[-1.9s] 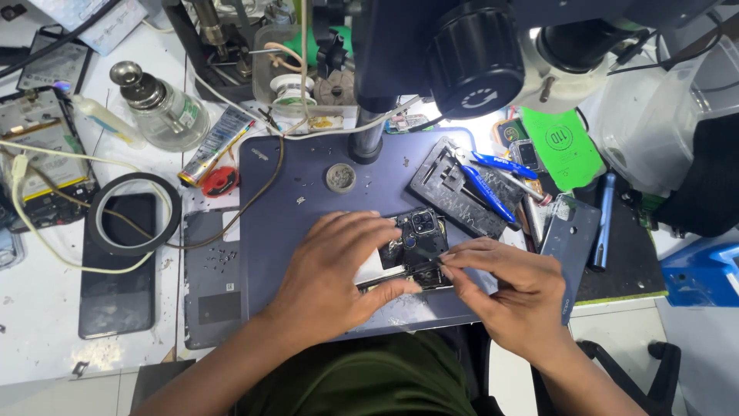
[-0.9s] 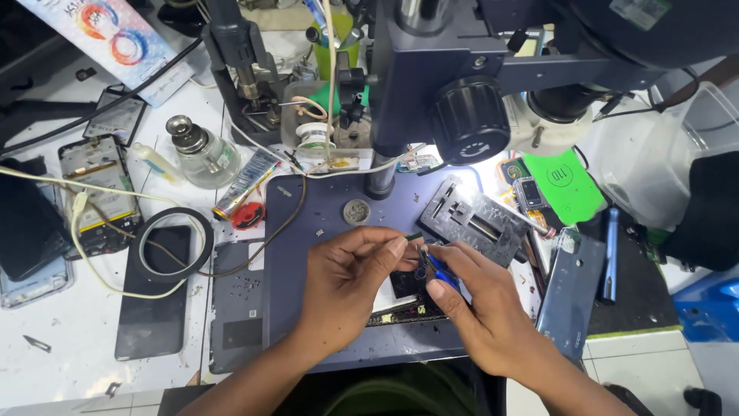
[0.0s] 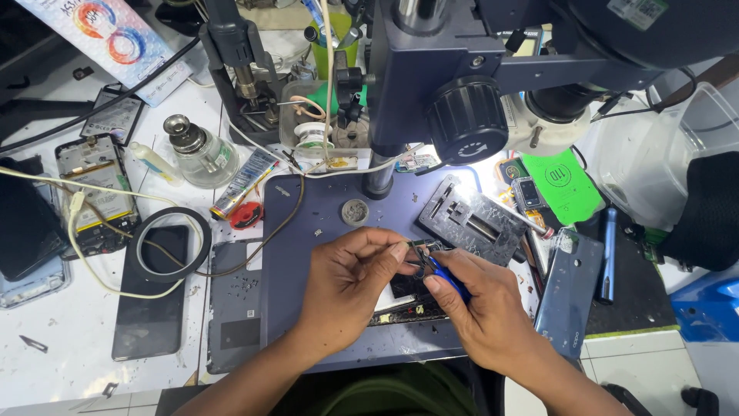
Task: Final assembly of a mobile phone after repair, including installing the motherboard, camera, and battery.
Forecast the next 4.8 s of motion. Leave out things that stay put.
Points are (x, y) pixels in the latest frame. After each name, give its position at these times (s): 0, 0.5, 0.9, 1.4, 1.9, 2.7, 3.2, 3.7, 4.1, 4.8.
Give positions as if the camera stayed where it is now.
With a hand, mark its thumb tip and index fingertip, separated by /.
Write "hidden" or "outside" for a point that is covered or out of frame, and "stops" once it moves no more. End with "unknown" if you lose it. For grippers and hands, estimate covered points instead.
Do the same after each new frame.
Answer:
blue-handled flush cutters: (442, 273) (461, 258) (482, 217) (494, 224) stops
opened black smartphone: (393, 287) (393, 287) (393, 287) (393, 287) (393, 287) (403, 274) (404, 269) (400, 268) stops
small thin black phone part: (413, 245) (407, 243) (411, 246) (418, 273) (406, 284) (444, 298) (428, 289) (423, 285) stops
left hand: (402, 250)/(410, 250) (396, 240)/(406, 243) (400, 253)/(415, 246) (402, 280)/(430, 275) (397, 290)/(416, 296) (412, 308)/(407, 277) (413, 291)/(410, 272) stops
right hand: (433, 279)/(427, 262) (443, 259)/(454, 251) (465, 229)/(499, 205) (443, 284)/(436, 273) (431, 298)/(422, 290) (452, 315)/(454, 309) (431, 302)/(437, 296) (423, 294)/(432, 287) (424, 291)/(432, 286) (426, 293)/(426, 285)

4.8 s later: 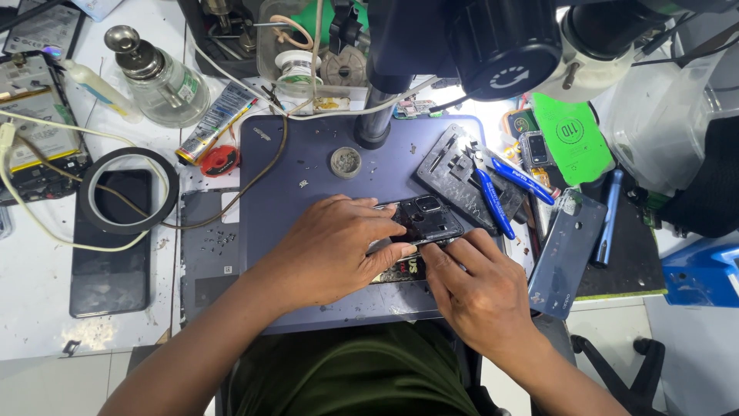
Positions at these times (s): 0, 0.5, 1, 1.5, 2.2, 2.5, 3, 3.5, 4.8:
small thin black phone part: (420, 246) (421, 246) (419, 244) (420, 245) (419, 247) (420, 248) (422, 252) (420, 254) (430, 160)
left hand: (408, 252)/(404, 234) (408, 251)/(405, 233) (407, 250)/(404, 232) (407, 251)/(403, 233) (407, 252)/(403, 234) (407, 256)/(402, 236) (407, 257)/(403, 235) (408, 255)/(402, 237) (407, 270)/(400, 240)
right hand: (425, 254)/(426, 246) (425, 253)/(428, 247) (426, 251)/(428, 242) (427, 253)/(420, 239) (421, 253)/(424, 245) (422, 258)/(426, 256) (430, 267)/(429, 251) (423, 269)/(424, 253) (449, 157)/(434, 122)

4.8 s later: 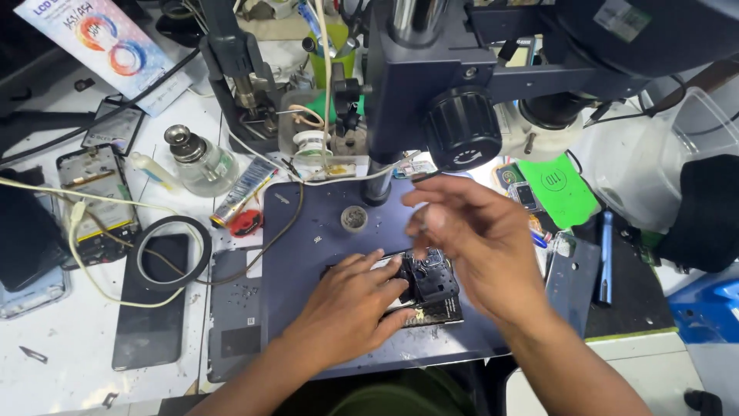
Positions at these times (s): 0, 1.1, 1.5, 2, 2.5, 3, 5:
blue-handled flush cutters: (536, 237) (487, 239) (484, 232) (490, 248) (452, 271) (459, 274) hidden
small thin black phone part: (416, 217) (398, 243) (393, 251) (392, 237) (387, 252) (392, 251) hidden
left hand: (412, 314)/(404, 286) (387, 250)/(388, 242) (391, 260)/(389, 255) (383, 247)/(389, 243) (378, 262)/(386, 254) (385, 263)/(389, 258) unknown
right hand: (429, 214)/(417, 186) (462, 253)/(462, 232) (441, 250)/(468, 199) (498, 277)/(475, 223) (423, 286)/(424, 244) (423, 283)/(436, 246) unknown

